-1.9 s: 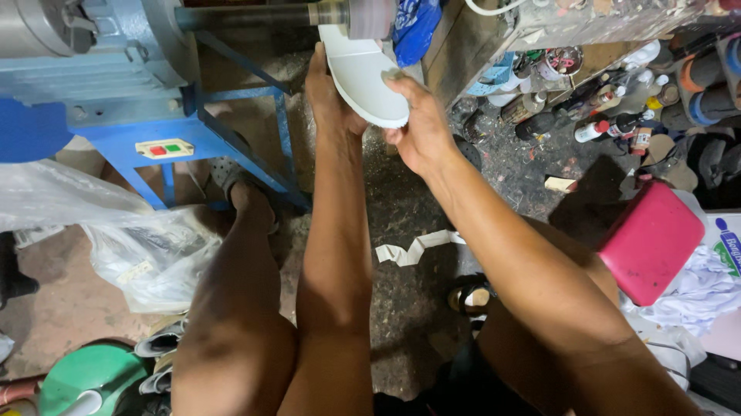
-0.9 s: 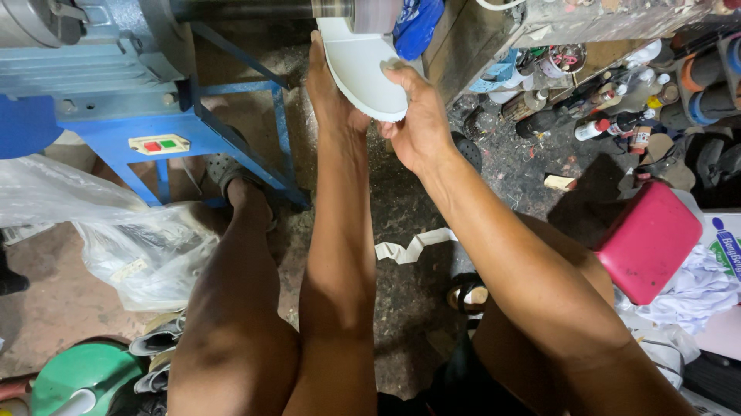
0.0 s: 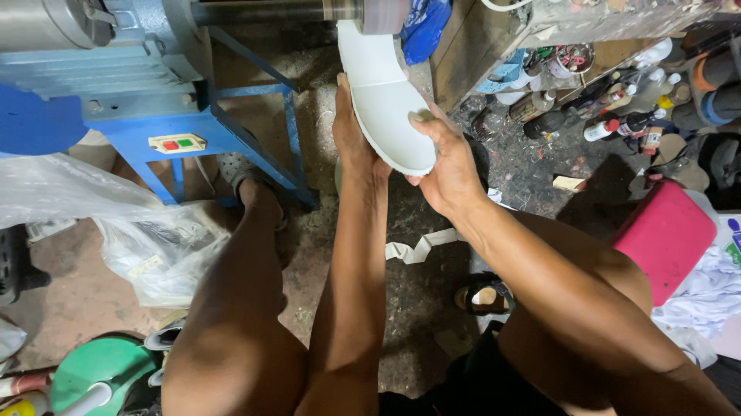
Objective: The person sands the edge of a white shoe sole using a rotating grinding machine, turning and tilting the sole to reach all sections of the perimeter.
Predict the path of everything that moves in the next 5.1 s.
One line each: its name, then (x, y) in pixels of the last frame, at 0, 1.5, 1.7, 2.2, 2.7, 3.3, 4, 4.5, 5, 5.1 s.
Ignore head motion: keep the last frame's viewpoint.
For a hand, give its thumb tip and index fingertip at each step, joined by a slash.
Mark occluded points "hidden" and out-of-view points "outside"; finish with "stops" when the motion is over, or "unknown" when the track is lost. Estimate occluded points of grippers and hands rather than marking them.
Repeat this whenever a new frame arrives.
white shoe sole: (381, 95) (378, 96) (383, 106) (373, 78) (366, 58) (366, 57) (370, 68) (373, 82) (376, 102) (376, 108)
left hand: (342, 81)/(376, 69) (330, 49)/(368, 39) (333, 63)/(370, 54) (328, 60)/(365, 42) (323, 40)/(356, 25) (323, 41)/(355, 23) (329, 57)/(362, 38) (332, 69)/(367, 50) (336, 87)/(370, 62) (325, 83)/(366, 61)
right hand: (420, 119)/(407, 99) (420, 119)/(408, 94) (422, 132)/(412, 105) (406, 95)/(400, 80) (396, 57)/(389, 62) (396, 59)/(388, 58) (403, 82)/(391, 76) (408, 102)/(397, 76) (410, 125)/(398, 98) (410, 126)/(397, 103)

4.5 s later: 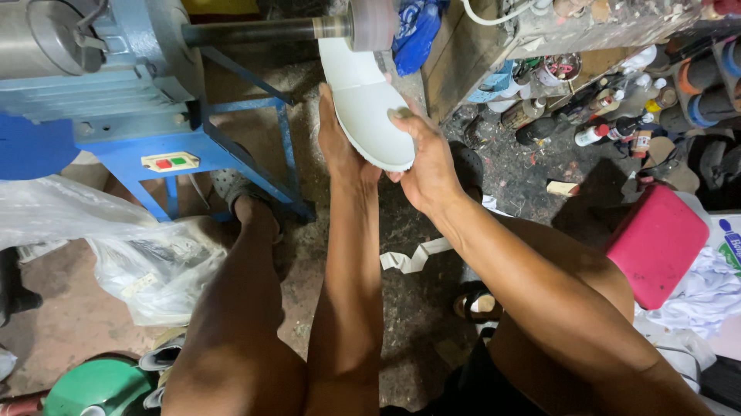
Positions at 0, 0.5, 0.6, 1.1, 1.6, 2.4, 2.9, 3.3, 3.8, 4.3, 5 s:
white shoe sole: (362, 97) (366, 116) (366, 122) (363, 89) (364, 103) (370, 129) (371, 80) (374, 72) (374, 70) (377, 79) (383, 110)
left hand: (322, 86)/(356, 66) (327, 102)/(359, 78) (316, 99)/(355, 76) (314, 53)/(348, 42) (315, 61)/(350, 50) (323, 93)/(364, 75) (332, 71)/(365, 51) (332, 56)/(364, 42) (331, 51)/(371, 33) (338, 63)/(376, 41) (346, 103)/(380, 81)
right hand: (398, 115)/(387, 90) (400, 138)/(388, 112) (400, 138)/(388, 116) (397, 104)/(385, 93) (399, 123)/(387, 101) (405, 149)/(399, 130) (398, 89)/(387, 84) (402, 69)/(395, 76) (402, 67)/(394, 72) (408, 84)/(395, 77) (415, 128)/(404, 111)

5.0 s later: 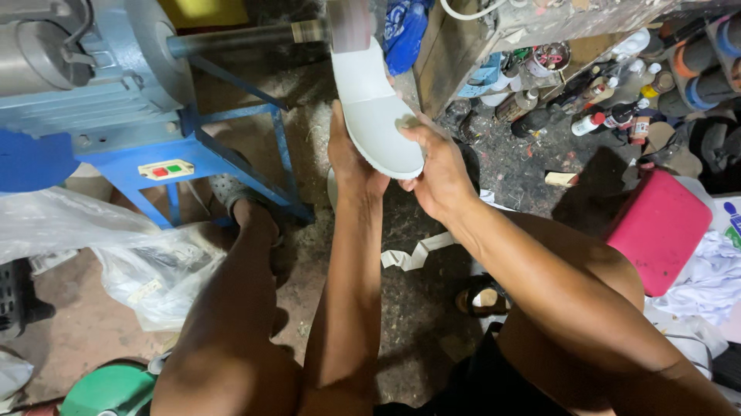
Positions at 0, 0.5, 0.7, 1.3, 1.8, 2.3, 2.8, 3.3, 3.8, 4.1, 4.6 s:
white shoe sole: (373, 107) (377, 68) (377, 60) (379, 60) (381, 74) (395, 106) (437, 153) (494, 163) (535, 166) (532, 175) (531, 184)
left hand: (336, 103)/(369, 78) (337, 63)/(375, 35) (338, 55)/(374, 28) (338, 50)/(372, 23) (342, 69)/(377, 39) (356, 103)/(388, 74) (343, 145)/(356, 113) (421, 186)/(402, 159) (331, 200)/(388, 142) (450, 247)/(449, 189) (445, 260)/(419, 192)
right hand: (405, 124)/(395, 108) (407, 74)/(398, 74) (407, 65)/(399, 66) (409, 62)/(400, 60) (413, 84)/(399, 72) (436, 129)/(417, 116) (591, 158)/(497, 142) (521, 215)/(480, 162) (584, 180)/(518, 151) (577, 183)/(505, 153) (562, 204)/(506, 167)

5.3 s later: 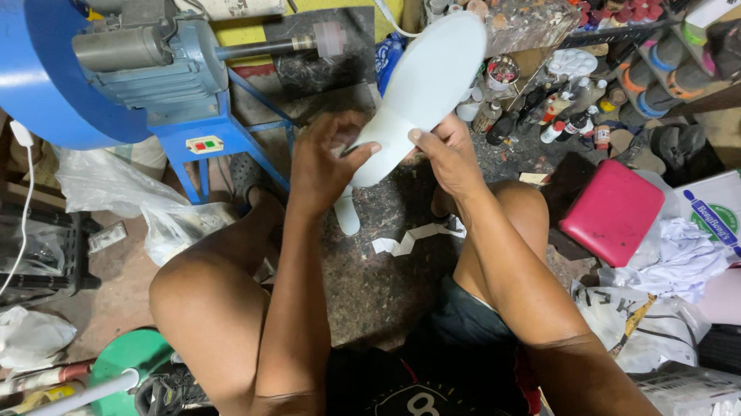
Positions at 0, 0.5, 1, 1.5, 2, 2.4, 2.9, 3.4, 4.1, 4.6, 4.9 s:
white shoe sole: (417, 102) (378, 105) (336, 104) (332, 98) (338, 78) (338, 76) (338, 72) (339, 76) (342, 76) stops
left hand: (381, 147)/(361, 118) (358, 119)/(366, 127) (311, 112)/(328, 102) (326, 103)/(332, 89) (331, 92)/(347, 82) (347, 92)/(352, 83) (330, 86)/(361, 81) (321, 84)/(350, 79) stops
right hand: (415, 133)/(407, 123) (403, 128)/(390, 123) (387, 132)/(371, 125) (399, 88)/(383, 91) (374, 85)/(376, 70) (366, 86)/(371, 75) (361, 82)/(354, 93) (351, 81)/(347, 87) (353, 77)/(349, 82) (356, 81)/(350, 86) (356, 82)/(349, 87)

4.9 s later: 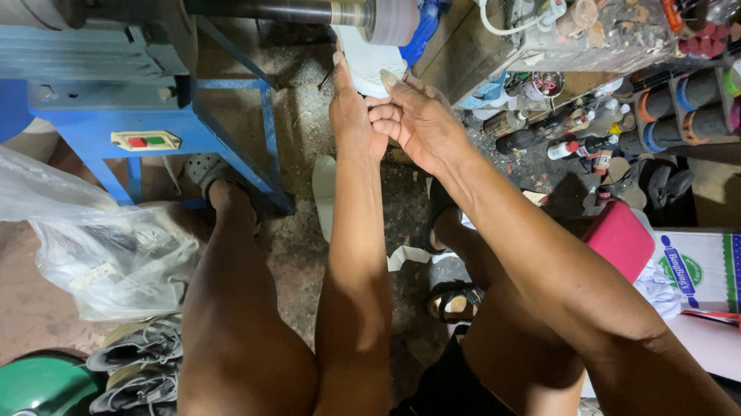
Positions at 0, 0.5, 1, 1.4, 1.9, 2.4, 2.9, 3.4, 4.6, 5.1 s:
white shoe sole: (372, 57) (367, 62) (364, 63) (363, 52) (371, 62) (368, 67) (362, 61) (369, 68) (366, 77) (388, 63)
left hand: (335, 58)/(368, 54) (335, 71)/(374, 70) (334, 65)/(379, 61) (328, 42)/(366, 47) (337, 59)/(379, 70) (335, 68)/(377, 75) (327, 52)/(369, 54) (331, 57)/(377, 61) (333, 78)/(377, 76) (357, 67)/(399, 53)
right hand: (390, 80)/(375, 80) (393, 98)/(377, 96) (392, 92)/(371, 99) (389, 61)/(368, 71) (397, 81)/(376, 88) (397, 95)/(374, 100) (392, 84)/(367, 91) (396, 91)/(371, 97) (393, 110)/(368, 118) (411, 82)/(386, 97)

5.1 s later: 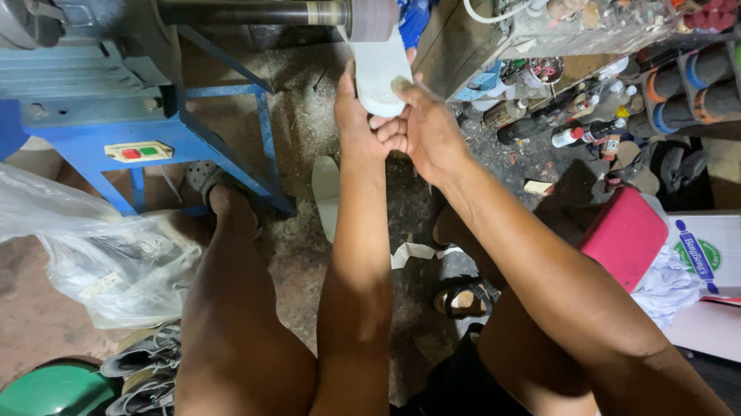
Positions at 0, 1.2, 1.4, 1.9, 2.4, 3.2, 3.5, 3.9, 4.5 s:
white shoe sole: (379, 64) (380, 57) (382, 60) (380, 66) (379, 63) (378, 72) (382, 70) (374, 69) (364, 60)
left hand: (347, 69)/(390, 52) (351, 48)/(390, 42) (353, 54)/(393, 47) (351, 62)/(396, 56) (345, 53)/(379, 45) (344, 63)/(382, 54) (349, 72)/(386, 63) (343, 73)/(385, 59) (327, 54)/(376, 59)
right hand: (403, 83)/(378, 99) (398, 76)/(379, 83) (402, 84)/(382, 91) (404, 94)/(384, 103) (400, 88)/(376, 102) (398, 99)/(378, 109) (401, 108)/(381, 109) (396, 105)/(378, 110) (388, 81)/(365, 89)

